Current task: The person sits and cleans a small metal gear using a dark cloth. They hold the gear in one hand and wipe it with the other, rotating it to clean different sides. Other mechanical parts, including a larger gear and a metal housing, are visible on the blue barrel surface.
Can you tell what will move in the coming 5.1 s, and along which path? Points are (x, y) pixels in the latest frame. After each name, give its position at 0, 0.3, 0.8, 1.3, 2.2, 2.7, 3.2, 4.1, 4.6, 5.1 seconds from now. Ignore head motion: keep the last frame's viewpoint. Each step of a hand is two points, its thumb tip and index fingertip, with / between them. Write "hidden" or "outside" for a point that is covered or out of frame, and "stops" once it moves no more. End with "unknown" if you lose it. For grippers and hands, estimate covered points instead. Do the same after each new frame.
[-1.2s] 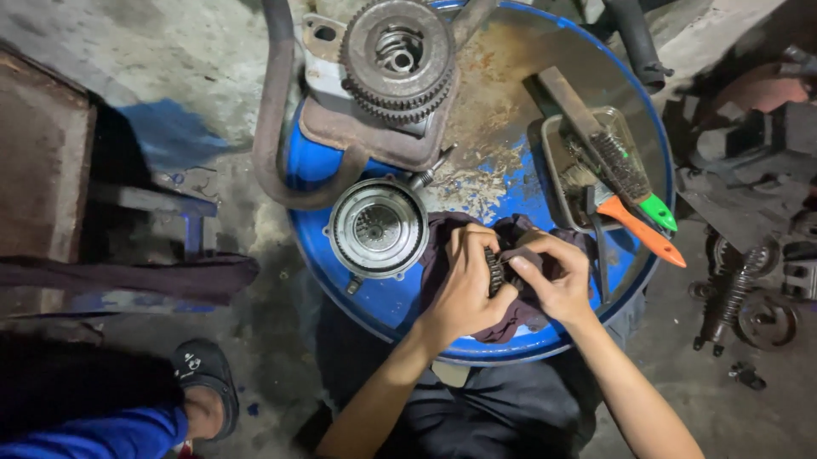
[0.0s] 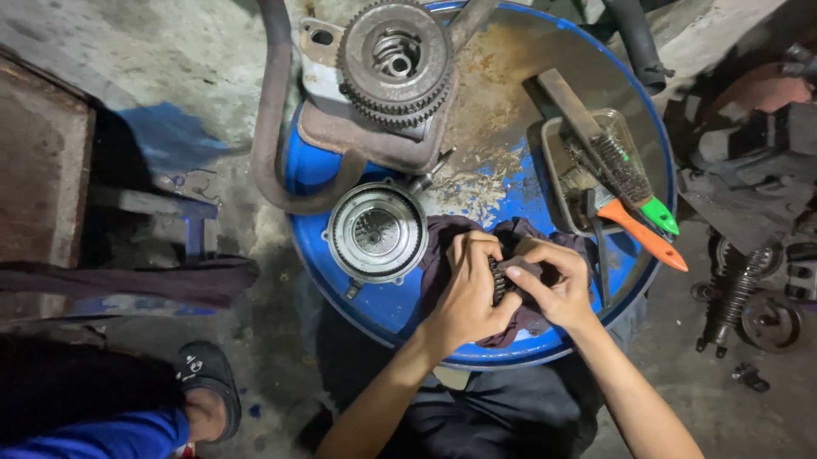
left hand: (507, 291)/(497, 265) (507, 290)/(497, 266) (506, 293)/(497, 266) (509, 268)/(498, 261) (517, 274)/(501, 276) (512, 274)/(491, 262) (508, 277)/(496, 261) (512, 292)/(508, 256) stops
right hand: (507, 268)/(519, 277) (512, 262)/(519, 267) (512, 262)/(515, 265) (518, 254)/(517, 259) (516, 257)/(519, 263) (523, 251)/(523, 258) (507, 262)/(511, 268) (510, 263)/(519, 271) stops

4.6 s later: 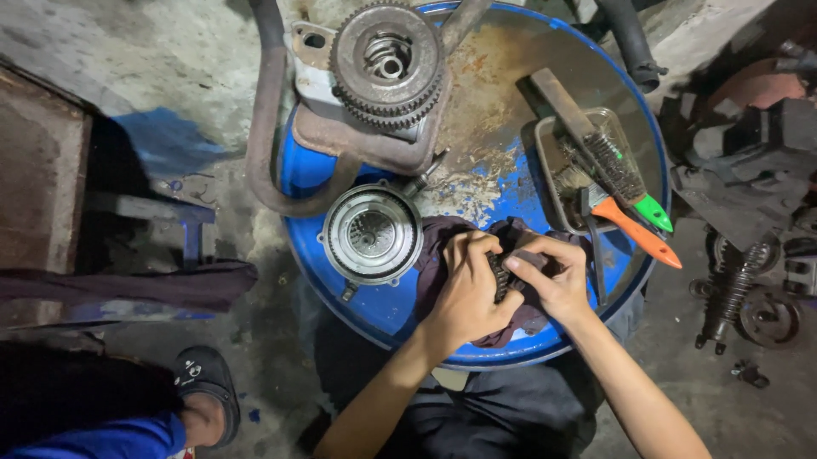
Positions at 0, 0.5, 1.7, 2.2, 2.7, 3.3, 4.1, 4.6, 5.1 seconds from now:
left hand: (508, 289)/(499, 254) (507, 290)/(499, 255) (504, 292)/(495, 255) (505, 295)/(491, 258) (509, 306)/(498, 262) stops
right hand: (508, 259)/(515, 268) (506, 262)/(514, 268) (501, 260)/(507, 267) (504, 263)/(512, 265) (501, 268)/(510, 271) (509, 264)/(515, 266) (499, 264)/(500, 258) (501, 266)/(499, 261) (493, 274)/(496, 271)

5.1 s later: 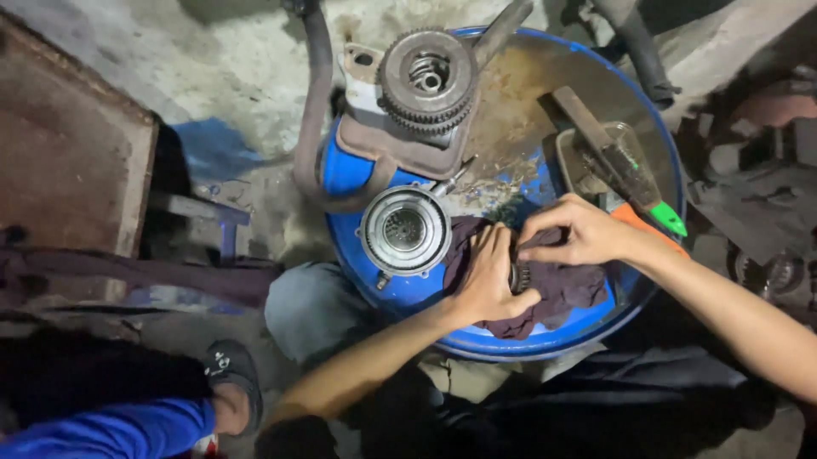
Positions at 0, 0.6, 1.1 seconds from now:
left hand: (531, 291)/(517, 251) (511, 289)/(510, 245) (509, 291)/(506, 252)

